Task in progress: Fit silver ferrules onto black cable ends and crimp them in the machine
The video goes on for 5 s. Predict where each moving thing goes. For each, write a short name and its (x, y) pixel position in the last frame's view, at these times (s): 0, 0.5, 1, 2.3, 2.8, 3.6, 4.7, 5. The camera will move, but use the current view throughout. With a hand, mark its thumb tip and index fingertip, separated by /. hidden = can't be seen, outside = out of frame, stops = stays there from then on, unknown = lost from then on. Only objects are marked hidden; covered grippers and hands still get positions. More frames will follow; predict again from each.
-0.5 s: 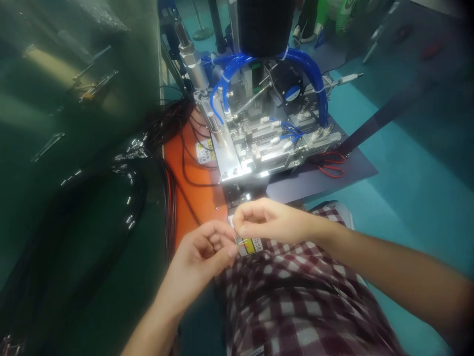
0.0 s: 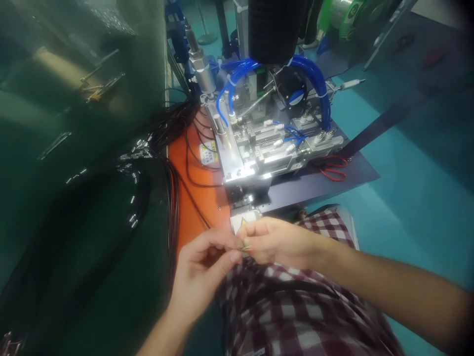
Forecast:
thin black cable: (195, 205) (191, 208) (189, 208) (185, 202) (185, 201) (186, 210) (187, 207) (187, 207)
left hand: (239, 253)/(237, 252) (243, 247)/(240, 247) (240, 229)/(238, 235) (240, 216)/(239, 224) (243, 205)/(240, 216) (247, 197)/(245, 201) (244, 198)/(243, 203) (243, 195)/(242, 201)
right hand: (238, 245)/(251, 250) (240, 236)/(241, 241) (244, 222)/(246, 228) (242, 216)/(244, 223) (244, 204)/(245, 209) (248, 194)/(250, 202) (247, 200)/(247, 204) (248, 196)/(247, 199)

